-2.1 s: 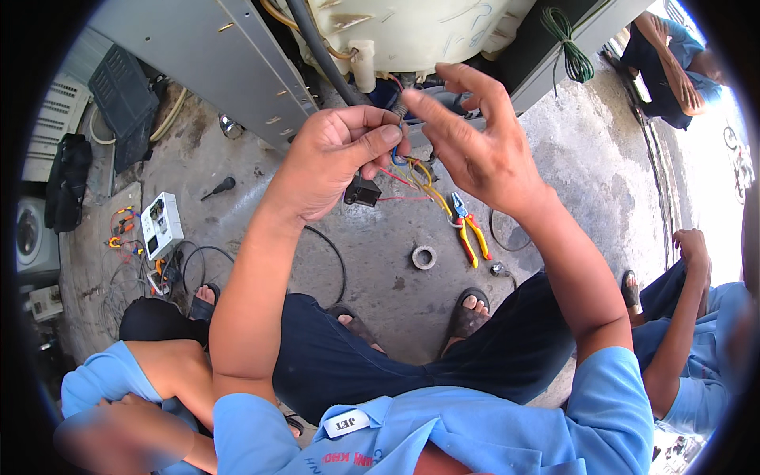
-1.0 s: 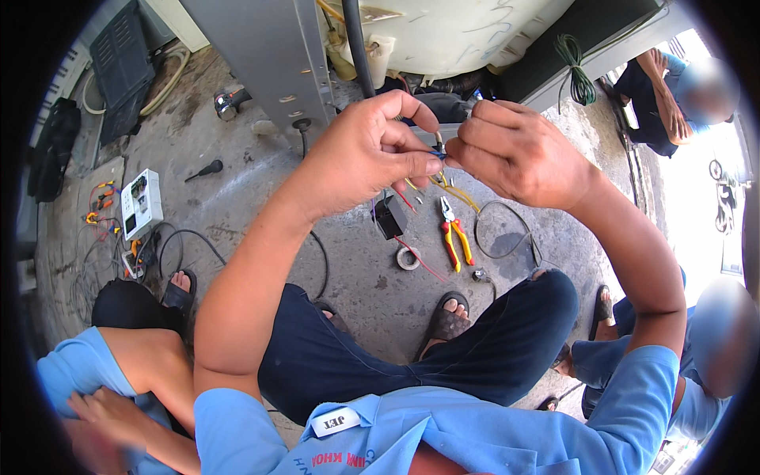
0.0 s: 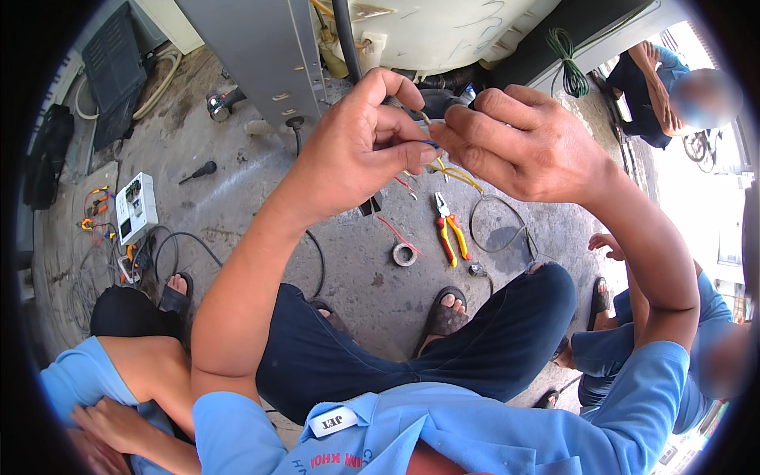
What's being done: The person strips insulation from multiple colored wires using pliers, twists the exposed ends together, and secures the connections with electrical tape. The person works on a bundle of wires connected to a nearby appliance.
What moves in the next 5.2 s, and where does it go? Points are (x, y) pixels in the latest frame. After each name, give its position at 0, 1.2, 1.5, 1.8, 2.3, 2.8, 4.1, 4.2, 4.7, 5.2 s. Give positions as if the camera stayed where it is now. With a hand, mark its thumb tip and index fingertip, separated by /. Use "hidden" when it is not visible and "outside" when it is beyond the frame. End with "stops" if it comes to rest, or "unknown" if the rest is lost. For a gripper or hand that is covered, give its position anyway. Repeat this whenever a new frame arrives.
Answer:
bundle of colored wires: (435, 157) (416, 144) (406, 140) (402, 134) (399, 137) (389, 123) (429, 120) (432, 123) (423, 148) (386, 139)
black box capacitor with leads: (369, 204) (369, 173) (369, 186) (376, 172) (369, 182) hidden (443, 185) stops
left hand: (432, 154)/(413, 107) (397, 125)/(376, 86) (387, 117)/(365, 78) (376, 112)/(360, 76) (376, 108)/(363, 73) (452, 164)/(459, 156) (369, 145)/(373, 124) (365, 156)/(369, 142) (360, 151)/(375, 145) (352, 113)/(327, 110)
right hand: (473, 160)/(468, 141) (403, 122)/(429, 124) (429, 149)/(401, 112) (410, 112)/(380, 83) (416, 118)/(386, 78) (470, 150)/(477, 172) (466, 94)/(440, 108) (469, 95)/(442, 109) (440, 147)/(429, 161) (430, 165)/(428, 167)

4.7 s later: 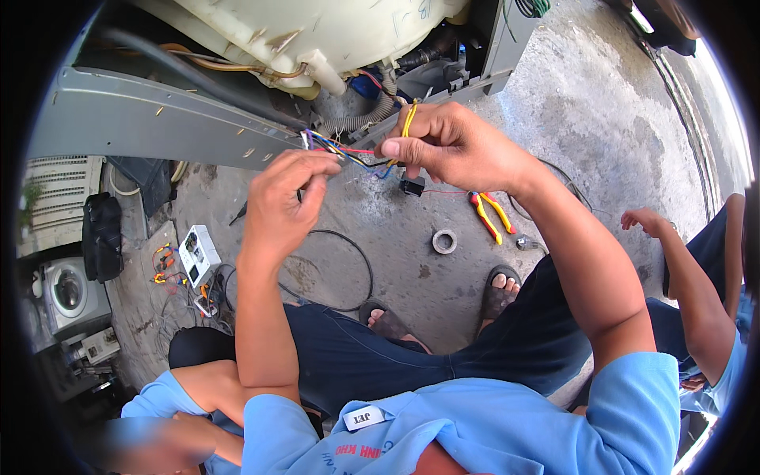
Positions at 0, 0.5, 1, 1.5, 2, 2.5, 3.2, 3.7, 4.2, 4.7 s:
bundle of colored wires: (370, 157) (350, 153) (364, 147) (373, 137) (371, 147) (346, 139) (385, 126) (387, 112) (362, 136) (359, 132)
left hand: (322, 178)/(330, 170) (317, 138)/(295, 144) (308, 89)/(297, 93) (368, 66)/(361, 63) (386, 105)/(382, 81) (391, 70)/(377, 75) (382, 109)/(372, 76) (370, 86)/(355, 87) (387, 87)/(376, 89) (407, 81)/(400, 57)
right hand: (382, 152)/(390, 164) (387, 170)/(395, 168) (395, 122)/(401, 148) (389, 88)/(382, 116) (390, 81)/(378, 109) (378, 154)/(372, 137) (404, 76)/(387, 102) (423, 54)/(394, 80) (389, 135)/(385, 119) (379, 130)/(391, 124)

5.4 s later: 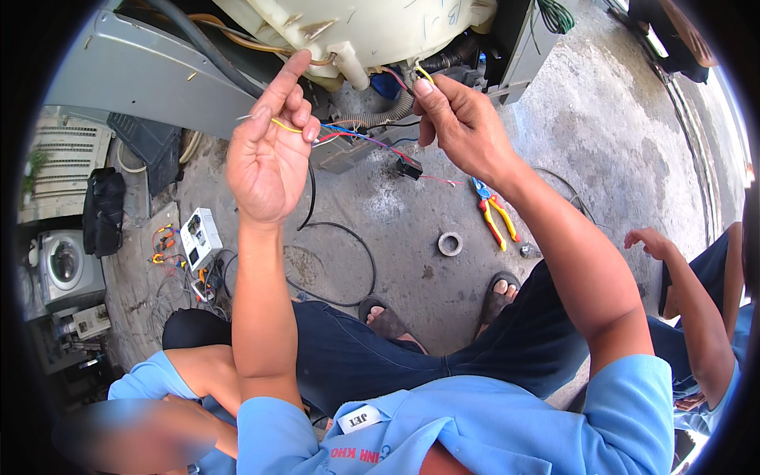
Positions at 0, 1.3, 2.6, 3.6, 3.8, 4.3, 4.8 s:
bundle of colored wires: (356, 133) (411, 109) (412, 125) (410, 120) (415, 121) (418, 95) (413, 105)
left hand: (261, 109)/(306, 58) (407, 84)/(411, 75) (430, 122)/(425, 121) (414, 106)/(418, 112) (422, 103)/(420, 105) (415, 93)/(422, 87) (396, 86)/(402, 88)
right hand: (417, 86)/(423, 117) (422, 93)/(424, 128) (438, 101)/(449, 101) (424, 87)/(421, 97) (423, 87)/(425, 98) (430, 84)/(426, 90) (432, 101)/(436, 93)

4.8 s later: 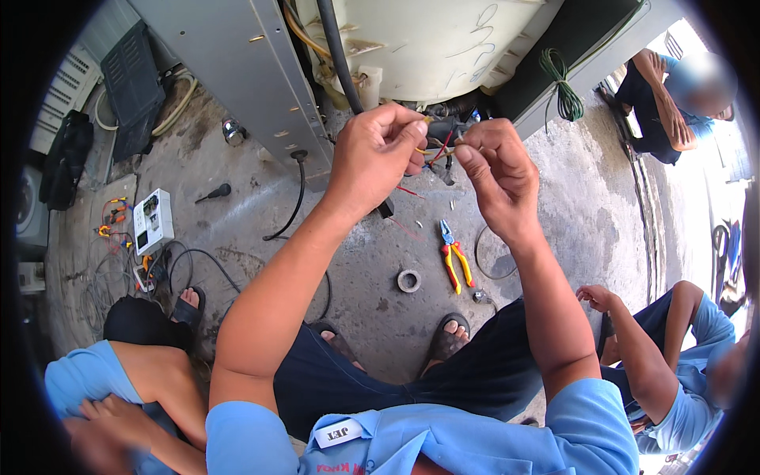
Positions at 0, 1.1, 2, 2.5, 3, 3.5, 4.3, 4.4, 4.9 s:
bundle of colored wires: (435, 148) (422, 179) (448, 177) (448, 178) (423, 169) (372, 153) (405, 144) (399, 145) (379, 145)
left hand: (423, 127)/(425, 130) (431, 167)/(427, 170) (442, 183)/(443, 171) (440, 184)/(439, 171) (415, 171)/(418, 162) (340, 132)/(348, 123) (351, 160)/(338, 147) (354, 157)/(344, 148) (293, 153)/(275, 122)
right hand: (457, 151)/(461, 145) (473, 167)/(458, 142) (463, 195)/(474, 162) (459, 196)/(473, 159) (474, 139)/(455, 178) (392, 149)/(387, 152) (446, 129)/(431, 150) (444, 129)/(430, 150) (433, 130)/(420, 149)

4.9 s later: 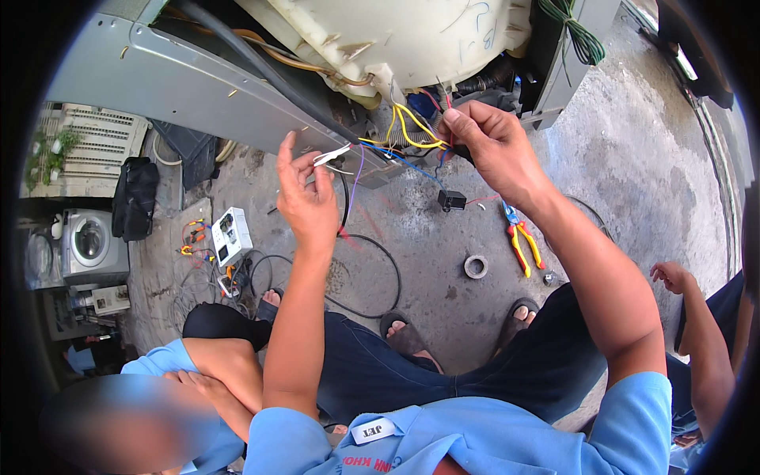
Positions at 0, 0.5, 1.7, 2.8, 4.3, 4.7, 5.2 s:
bundle of colored wires: (401, 140) (385, 144) (414, 136) (427, 133) (442, 164) (450, 160) (437, 149)
left hand: (326, 162)/(302, 140) (315, 196)/(308, 194) (307, 215)/(323, 178) (460, 99)/(455, 99) (461, 161)/(458, 150) (469, 155)/(466, 145) (454, 126)/(453, 125)
right hand: (447, 113)/(443, 136) (449, 106)/(445, 130) (449, 106)/(443, 125) (456, 109)/(454, 126) (503, 169)/(493, 152) (506, 148)/(502, 129) (492, 191)/(507, 208)

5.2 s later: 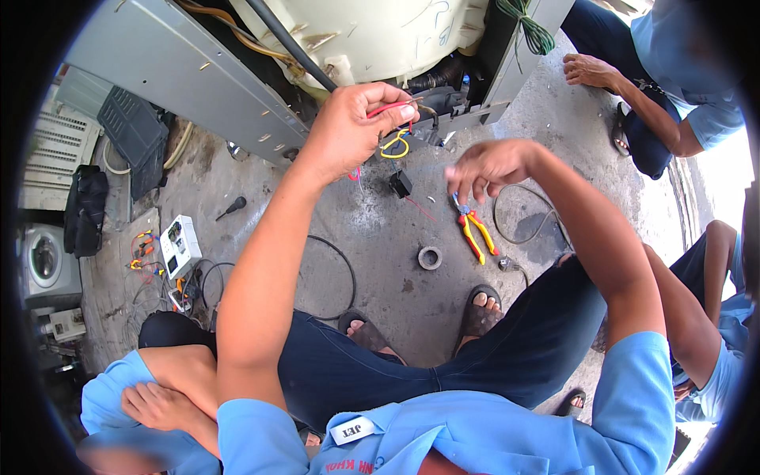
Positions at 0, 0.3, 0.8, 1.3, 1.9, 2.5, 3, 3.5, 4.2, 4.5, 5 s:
bundle of colored wires: (392, 133) (381, 131) (389, 130) (408, 139) (408, 134) (412, 138) (422, 151) (422, 151) (413, 149) (415, 153) (408, 126)
black box capacitor with leads: (401, 184) (410, 193) (450, 191) (418, 164) (427, 174) (424, 172) (415, 179) (410, 186) (407, 178) (427, 179) (410, 161)
left hand: (409, 110)/(407, 111) (395, 101)/(396, 100) (410, 107)/(410, 105) (432, 106)/(429, 112) (438, 117)/(439, 120) (439, 128)/(436, 130) (440, 145)/(434, 137) (441, 144)/(435, 139) (435, 138)/(430, 139) (437, 143)/(430, 142) (421, 108)/(419, 91)
right hand: (443, 176)/(458, 194) (426, 221)/(435, 216) (461, 172)/(452, 164) (455, 99)/(450, 92) (449, 116)/(433, 107) (455, 107)/(447, 84) (459, 136)/(455, 136) (448, 123)/(456, 143) (460, 139)/(450, 110) (441, 133)/(451, 119) (441, 101)/(446, 117)

